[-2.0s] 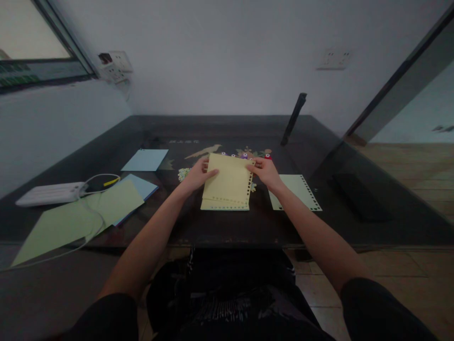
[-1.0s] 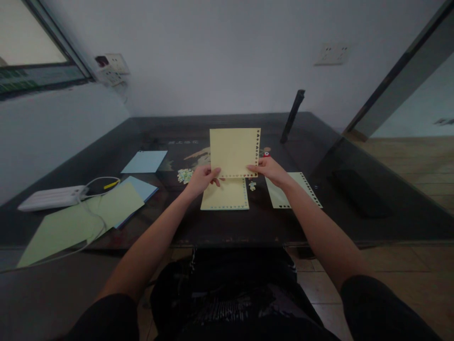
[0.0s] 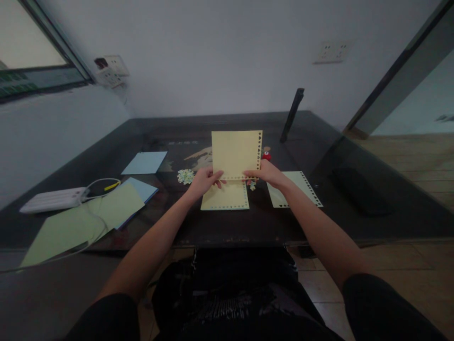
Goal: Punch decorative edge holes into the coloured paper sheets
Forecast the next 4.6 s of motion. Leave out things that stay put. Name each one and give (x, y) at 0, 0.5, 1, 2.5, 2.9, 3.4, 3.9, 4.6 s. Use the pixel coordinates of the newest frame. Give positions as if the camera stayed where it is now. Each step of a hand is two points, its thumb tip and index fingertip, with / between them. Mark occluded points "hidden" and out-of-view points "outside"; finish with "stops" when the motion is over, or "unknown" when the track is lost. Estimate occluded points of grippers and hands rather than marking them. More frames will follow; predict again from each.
yellow punched paper sheet: (237, 155) (261, 141) (270, 144) (281, 148) (280, 148) (277, 150) (278, 150) (273, 152)
red craft punch: hidden (218, 160) (214, 160) (250, 175) stops
left hand: (223, 172)/(223, 179) (213, 169)/(215, 168) (216, 164)/(218, 158) (254, 178)/(251, 172) (256, 179)/(252, 173) (257, 177)/(252, 174) (256, 177)/(251, 174) (254, 174)/(252, 172)
right hand: (243, 175)/(243, 175) (260, 161)/(259, 164) (265, 163)/(264, 165) (273, 170)/(272, 171) (272, 170)/(272, 172) (271, 171)/(270, 172) (270, 172)/(270, 173) (271, 174)/(271, 176)

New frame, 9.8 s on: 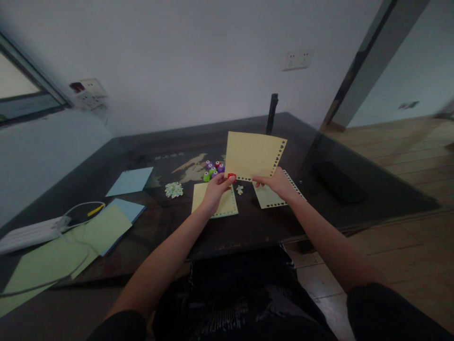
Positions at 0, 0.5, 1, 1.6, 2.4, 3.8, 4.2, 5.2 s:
yellow punched paper sheet: (255, 156) (255, 157) (255, 157) (256, 156) (253, 159) (261, 154) (261, 153) (300, 146)
red craft punch: (231, 176) (232, 177) (231, 176) (231, 176) (232, 176) (238, 187) (237, 186) (238, 174)
left hand: (235, 178)/(235, 176) (235, 178)/(235, 176) (235, 178)/(235, 176) (235, 178)/(235, 175) (236, 178)/(236, 175) (242, 194)/(244, 178) (239, 193)/(243, 181) (244, 178)/(244, 171)
right hand: (253, 178)/(258, 183) (254, 179)/(257, 182) (254, 179)/(258, 183) (253, 179)/(257, 182) (253, 176)/(253, 175) (262, 169)/(262, 163) (262, 168)/(263, 162) (297, 163)/(296, 157)

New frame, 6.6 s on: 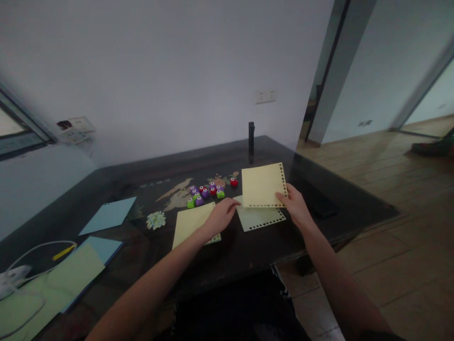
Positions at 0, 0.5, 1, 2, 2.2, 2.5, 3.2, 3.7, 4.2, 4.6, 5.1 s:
yellow punched paper sheet: (264, 187) (256, 202) (254, 207) (255, 209) (255, 209) (255, 209) (255, 210) (254, 211) (249, 213) stops
left hand: (233, 206)/(240, 205) (238, 229)/(245, 220) (242, 235)/(249, 225) (242, 235)/(247, 226) (242, 235)/(248, 226) (242, 235)/(248, 226) (243, 235)/(248, 226) (242, 235)/(248, 224) (202, 211)/(207, 206) (185, 215)/(185, 209) (190, 221)/(189, 211)
right hand: (275, 194)/(275, 186) (271, 203)/(270, 192) (269, 209)/(267, 195) (271, 205)/(270, 201) (272, 206)/(270, 201) (272, 206)/(271, 200) (272, 207)/(270, 200) (273, 207)/(272, 198) (254, 197)/(250, 196) (210, 199)/(207, 198) (207, 214)/(207, 205)

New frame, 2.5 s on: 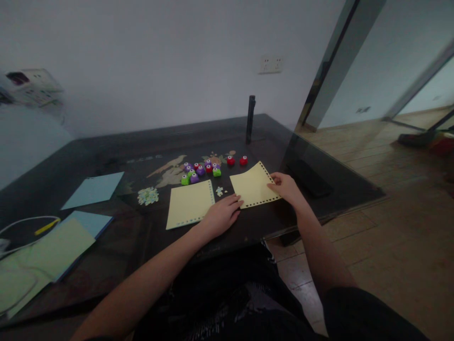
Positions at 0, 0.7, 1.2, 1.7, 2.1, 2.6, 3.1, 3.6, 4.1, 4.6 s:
yellow punched paper sheet: (190, 204) (190, 204) (190, 204) (190, 204) (190, 204) (190, 204) (187, 203) (186, 204) (185, 203) (190, 187)
left hand: (238, 211)/(244, 203) (239, 211)/(244, 203) (239, 211)/(245, 201) (198, 187)/(203, 183) (179, 190)/(180, 185) (185, 198)/(183, 187) (184, 198)/(182, 185) (184, 198)/(180, 187) (183, 195)/(177, 187) (188, 193)/(190, 192)
right hand: (269, 185)/(267, 179) (269, 186)/(267, 179) (269, 186)/(269, 177) (253, 175)/(249, 174) (206, 176)/(203, 175) (202, 191)/(202, 182) (202, 191)/(201, 181) (204, 189)/(203, 182) (204, 186)/(209, 187) (210, 167)/(211, 167)

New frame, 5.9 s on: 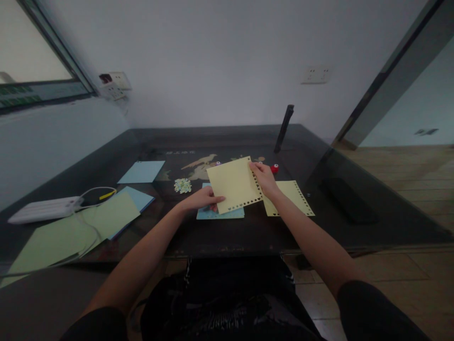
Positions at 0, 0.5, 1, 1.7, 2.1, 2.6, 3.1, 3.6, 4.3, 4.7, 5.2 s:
yellow punched paper sheet: (234, 185) (230, 178) (203, 160) (199, 158) (198, 157) (229, 158) (231, 162) (235, 161) (239, 164) stops
purple craft punch: (224, 177) (224, 177) (224, 177) (225, 175) (232, 168) (252, 186) (251, 189) stops
left hand: (226, 200)/(220, 208) (224, 196)/(222, 201) (209, 178)/(210, 177) (208, 175)/(208, 177) (208, 175)/(208, 178) (235, 178)/(236, 178) (235, 184)/(235, 184) (236, 185)/(236, 185) (239, 187)/(237, 188) stops
right hand: (249, 163)/(245, 168) (255, 159)/(247, 169) (239, 174)/(238, 178) (220, 181)/(226, 176) (227, 174)/(229, 168) (251, 188)/(249, 182) (249, 191)/(249, 184) (249, 190)/(249, 184) (247, 193)/(247, 189) stops

